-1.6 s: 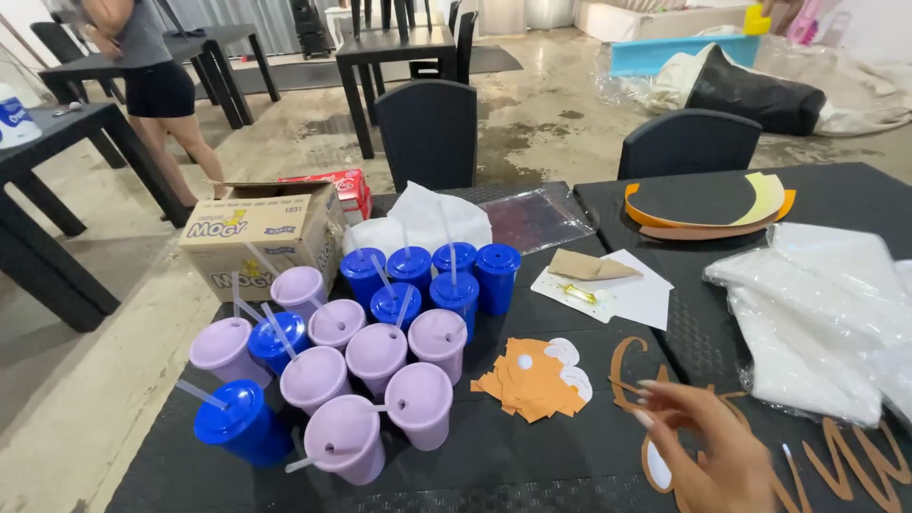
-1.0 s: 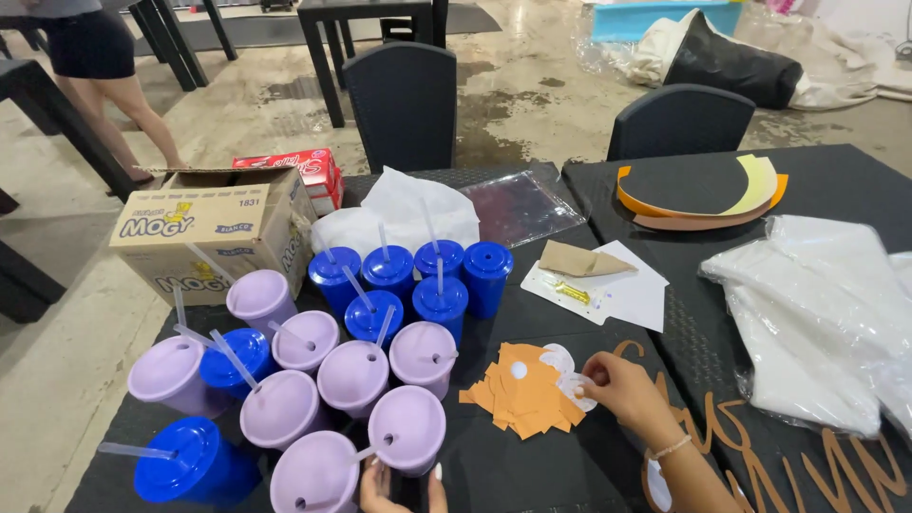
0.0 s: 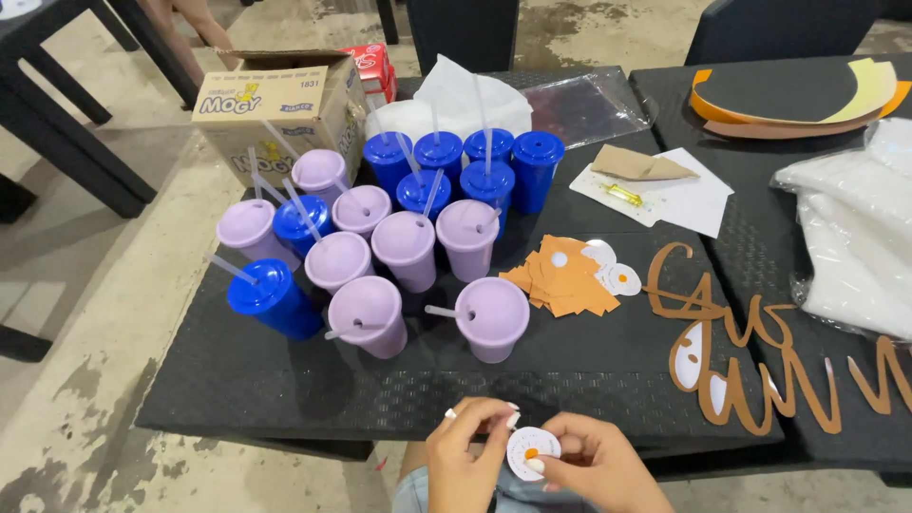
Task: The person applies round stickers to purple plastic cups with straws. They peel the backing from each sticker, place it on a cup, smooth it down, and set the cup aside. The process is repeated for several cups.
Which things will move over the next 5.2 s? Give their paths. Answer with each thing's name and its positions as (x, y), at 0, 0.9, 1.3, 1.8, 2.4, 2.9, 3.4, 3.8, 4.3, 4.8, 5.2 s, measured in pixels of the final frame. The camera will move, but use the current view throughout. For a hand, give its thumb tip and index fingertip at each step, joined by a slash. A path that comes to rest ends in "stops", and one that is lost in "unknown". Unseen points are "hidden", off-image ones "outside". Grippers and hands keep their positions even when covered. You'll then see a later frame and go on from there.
round white sticker with orange sun: (533, 453) (534, 465) (537, 476) (542, 481) (545, 502) (547, 508) stops
left hand: (508, 419)/(514, 416) (509, 443)/(516, 445) (512, 450)/(518, 454) (513, 455)/(521, 465) (525, 468)/(492, 469) (527, 474)/(513, 492) (527, 483)/(471, 483) (536, 482)/(481, 483) (528, 482)/(469, 498) (531, 482)/(468, 490) (525, 486)/(497, 473)
right hand: (532, 462)/(527, 448) (529, 455)/(520, 451) (533, 466)/(523, 459) (538, 470)/(529, 460) (545, 479)/(534, 471) (552, 484)/(540, 477) (549, 492)/(537, 483) (551, 493)/(538, 486) (548, 494)/(536, 484) (551, 497)/(539, 487) (551, 498)/(540, 490)

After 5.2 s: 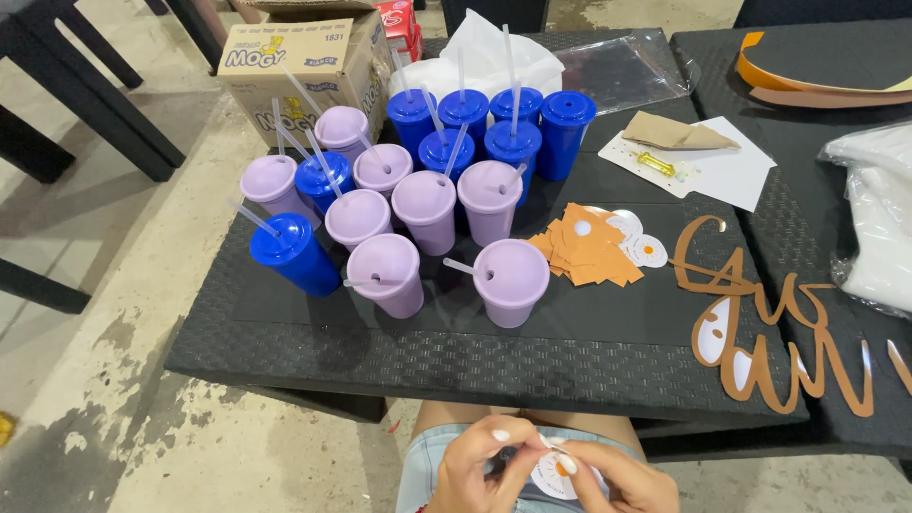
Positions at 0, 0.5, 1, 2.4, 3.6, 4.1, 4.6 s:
purple plastic cup with straw: (512, 281) (512, 281) (512, 281) (512, 281) (512, 281) (513, 309) (514, 342)
round white sticker with orange sun: (559, 472) (556, 470) (555, 470) (564, 475) (547, 406) (585, 401) (623, 397)
left hand: (540, 444)/(512, 428) (538, 448)/(499, 461) (538, 444)/(497, 459) (559, 488)/(563, 444) (522, 341)/(461, 273) unknown
right hand: (564, 459)/(554, 452) (563, 456)/(554, 448) (568, 460)/(556, 452) (566, 446)/(565, 456) (576, 400)/(574, 400) unknown

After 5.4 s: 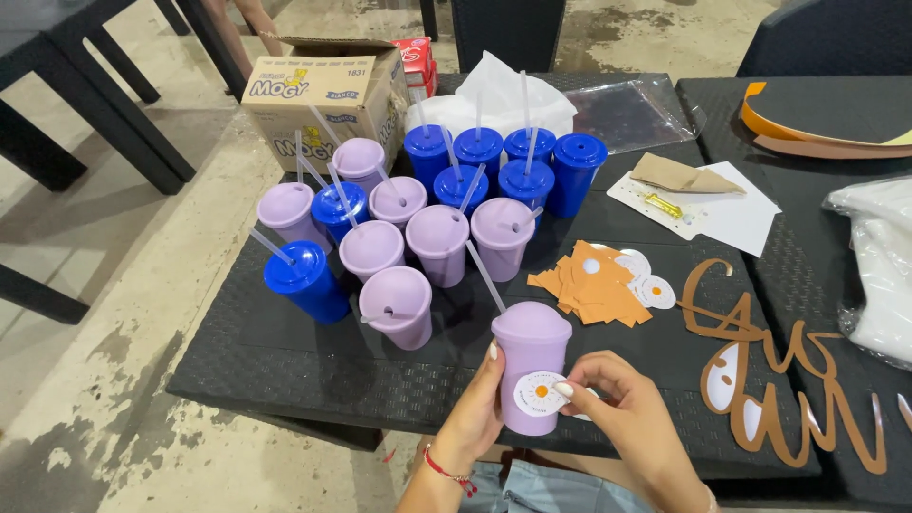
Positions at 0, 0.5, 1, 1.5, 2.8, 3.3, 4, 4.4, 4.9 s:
purple plastic cup with straw: (530, 368) (536, 372) (546, 370) (547, 364) (556, 366) (531, 360) (542, 373) stops
round white sticker with orange sun: (540, 393) (543, 400) (561, 405) (565, 402) (556, 424) (551, 465) (557, 419) stops
left hand: (495, 346)/(529, 328) (501, 348)/(538, 330) (517, 358)/(525, 320) (531, 363)/(521, 316) (532, 357)/(530, 319) (492, 335)/(544, 335) (502, 353)/(557, 350) stops
right hand: (560, 385)/(562, 394) (563, 394)/(571, 402) (584, 418)/(587, 418) (584, 421)/(588, 423) (551, 457)/(560, 456) (580, 469)/(587, 464) (576, 405)/(572, 411) (570, 402)/(571, 405) (568, 397)/(568, 402)

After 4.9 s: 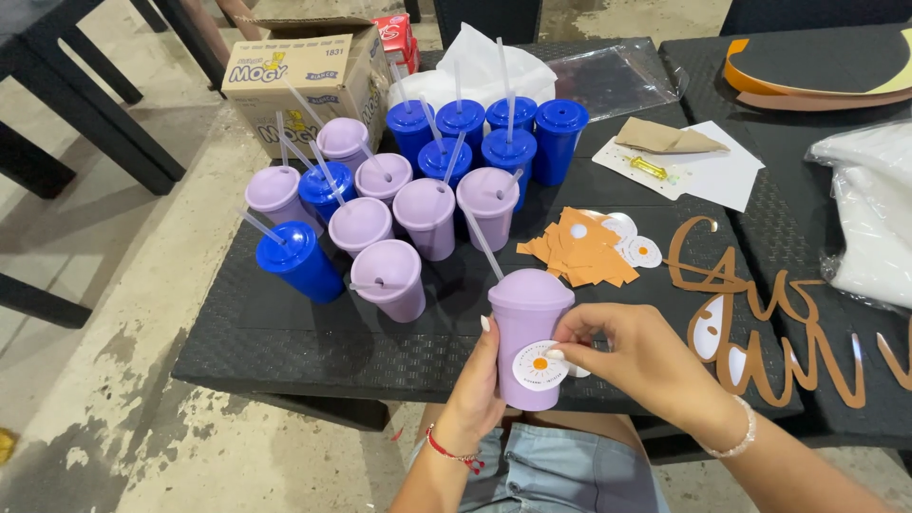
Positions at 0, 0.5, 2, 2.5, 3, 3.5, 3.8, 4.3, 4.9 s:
purple plastic cup with straw: (530, 338) (538, 349) (532, 366) (556, 345) (558, 353) (558, 352) (554, 359) (568, 356) (569, 350)
round white sticker with orange sun: (540, 366) (534, 379) hidden (546, 374) (555, 384) (555, 386) (552, 397) (566, 392) (564, 385)
left hand: (486, 318)/(539, 306) (490, 321)/(548, 314) (561, 405)/(558, 346) (541, 383)/(508, 306) (537, 392)/(508, 314) (558, 403)/(509, 327) (523, 394)/(508, 333) (538, 380)/(520, 317) (571, 403)/(519, 314)
right hand: (553, 350)/(554, 355) (543, 355)/(552, 291) (554, 358)/(527, 315) (560, 382)/(570, 301) (579, 384)/(564, 313) (580, 361)/(560, 306) (578, 382)/(555, 325) (597, 372)/(563, 319) (603, 363)/(570, 306)

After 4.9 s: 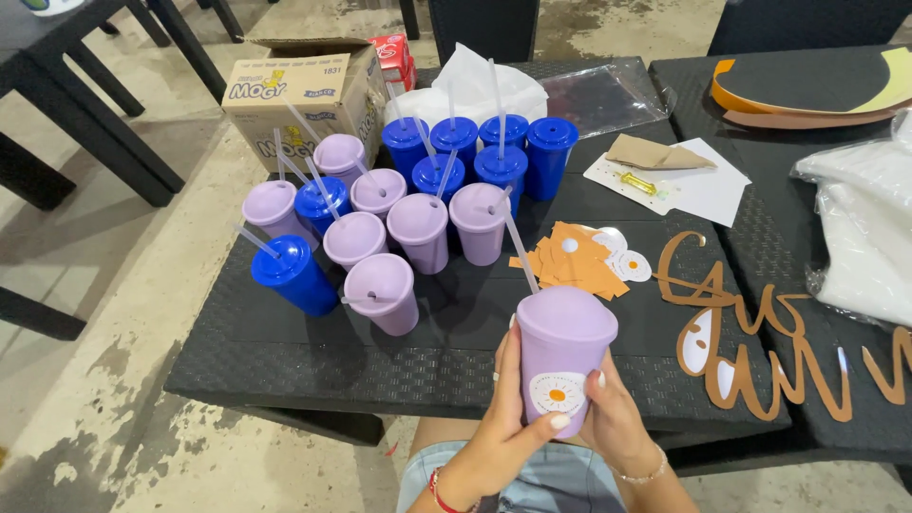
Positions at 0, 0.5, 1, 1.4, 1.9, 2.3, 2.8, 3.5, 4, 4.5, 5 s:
purple plastic cup with straw: (561, 361) (544, 337) (519, 314) (518, 310) (614, 165) stops
purple plastic cup with straw: (382, 294) (382, 294) (382, 294) (382, 294) (382, 294) (382, 294) (437, 303) (509, 294) stops
round white sticker with orange sun: (557, 395) (546, 373) (521, 347) (522, 344) (607, 193) stops
round white sticker with orange sun: (633, 265) (633, 265) (633, 265) (633, 265) (633, 265) (633, 265) (635, 265) (581, 336) (543, 395) (544, 399) (548, 409)
left hand: (563, 412)/(512, 325) (549, 408)/(503, 307) (529, 368)/(490, 285) (526, 359)/(484, 288) (519, 347)/(468, 286) (412, 336)/(329, 329) (467, 332)/(414, 293) (494, 340)/(470, 283) (528, 383)/(544, 374) (528, 383)/(536, 374) (529, 392)/(504, 382)
right hand: (594, 372)/(563, 316) (576, 346)/(558, 295) (554, 317)/(523, 270) (505, 342)/(520, 273) (600, 187)/(634, 140) (638, 222)/(653, 191) (643, 263)/(644, 258) (597, 342)/(590, 334) (551, 390)/(544, 382) (546, 397)/(543, 390) (549, 412)/(546, 403)

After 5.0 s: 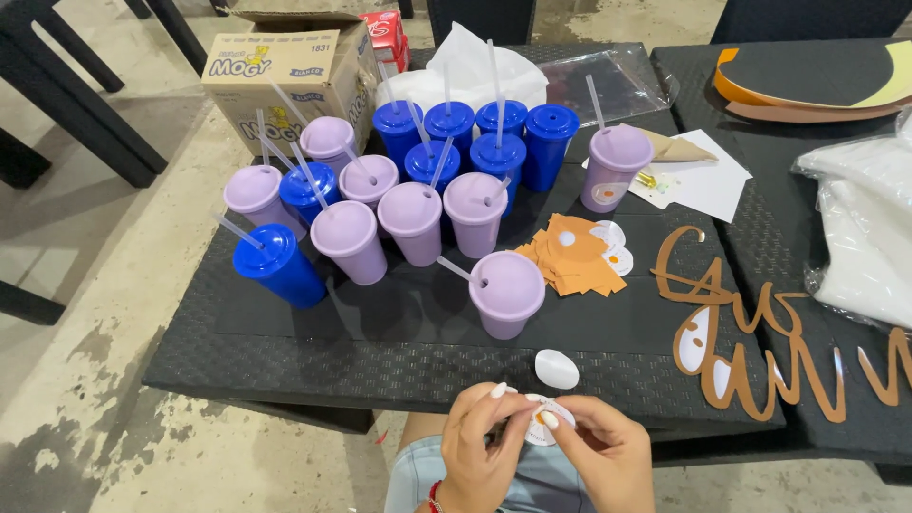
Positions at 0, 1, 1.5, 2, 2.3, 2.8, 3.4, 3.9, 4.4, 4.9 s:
round white sticker with orange sun: (547, 420) (550, 436) (553, 441) (555, 444) (549, 445) (553, 452) (556, 452) stops
left hand: (528, 401)/(503, 393) (540, 415)/(462, 415) (540, 417)/(468, 419) (537, 425)/(537, 428) (534, 427)/(540, 435) (533, 430)/(534, 463) (546, 435)/(521, 477) (546, 434)/(548, 442) (545, 434)/outside (546, 437)/(549, 444)
right hand: (546, 419)/(543, 409) (551, 438)/(551, 423) (555, 443)/(551, 428) (552, 443)/(551, 431) (550, 447)/(545, 425) (556, 453)/(547, 431) (560, 453)/(549, 427) (563, 456)/(553, 431) stops

